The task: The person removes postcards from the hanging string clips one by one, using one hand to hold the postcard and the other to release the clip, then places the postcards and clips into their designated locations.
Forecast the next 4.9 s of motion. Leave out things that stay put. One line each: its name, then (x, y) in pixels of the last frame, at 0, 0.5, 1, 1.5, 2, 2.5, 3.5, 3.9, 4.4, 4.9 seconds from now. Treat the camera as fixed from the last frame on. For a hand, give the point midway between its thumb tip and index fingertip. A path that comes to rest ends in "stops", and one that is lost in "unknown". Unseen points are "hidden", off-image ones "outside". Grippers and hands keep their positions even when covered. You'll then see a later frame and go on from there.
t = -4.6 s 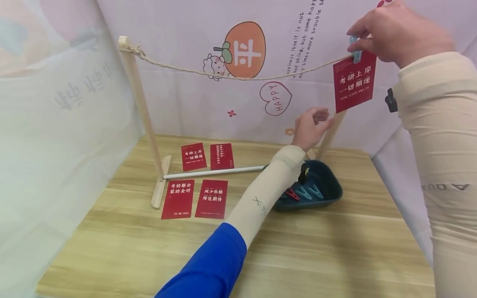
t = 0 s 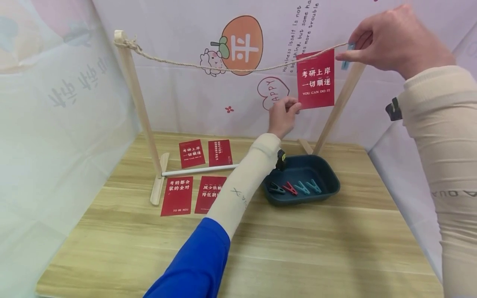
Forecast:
red postcard with white text: (316, 79) (305, 83) (296, 83) (289, 84) (287, 84) (281, 88) (278, 98) (275, 104) (270, 112) (266, 119)
light blue clothespin: (347, 57) (345, 67) (336, 79) (331, 91) (325, 109) (319, 121) (316, 138) (314, 144) (314, 151) (311, 154)
left hand: (305, 103) (295, 104) (285, 103) (279, 104) (277, 104) (271, 107) (267, 116) (264, 122) (260, 129) (255, 136)
right hand: (352, 52) (348, 64) (340, 76) (335, 88) (327, 106) (321, 118) (318, 137) (316, 143) (316, 148) (314, 152)

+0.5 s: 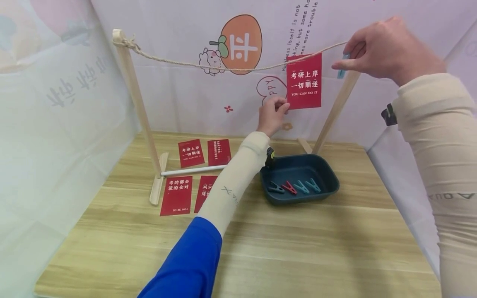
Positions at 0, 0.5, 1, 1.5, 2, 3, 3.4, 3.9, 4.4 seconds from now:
red postcard with white text: (304, 82) (295, 82) (288, 84) (286, 84) (281, 87) (277, 97) (274, 103) (270, 112) (265, 118)
light blue clothespin: (344, 66) (335, 78) (330, 91) (324, 108) (318, 120) (315, 137) (313, 143) (313, 150) (311, 153)
left hand: (294, 103) (284, 103) (279, 103) (276, 104) (271, 107) (266, 116) (263, 121) (259, 129) (255, 135)
right hand: (347, 63) (339, 75) (334, 87) (327, 105) (320, 117) (317, 136) (316, 142) (315, 147) (313, 151)

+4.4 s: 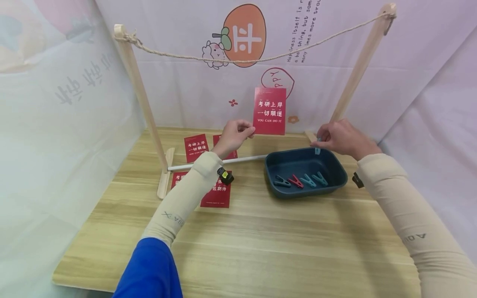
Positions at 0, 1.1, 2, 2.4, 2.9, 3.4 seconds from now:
red postcard with white text: (270, 112) (259, 132) (251, 150) (247, 156) (245, 166) (247, 175)
light blue clothespin: (317, 147) (315, 153) (312, 154) (310, 154) (306, 157) hidden
left hand: (260, 129) (250, 148) (242, 164) (239, 170) (237, 179) (238, 186)
right hand: (320, 144) (317, 151) (313, 155) (310, 155) (308, 159) (305, 163)

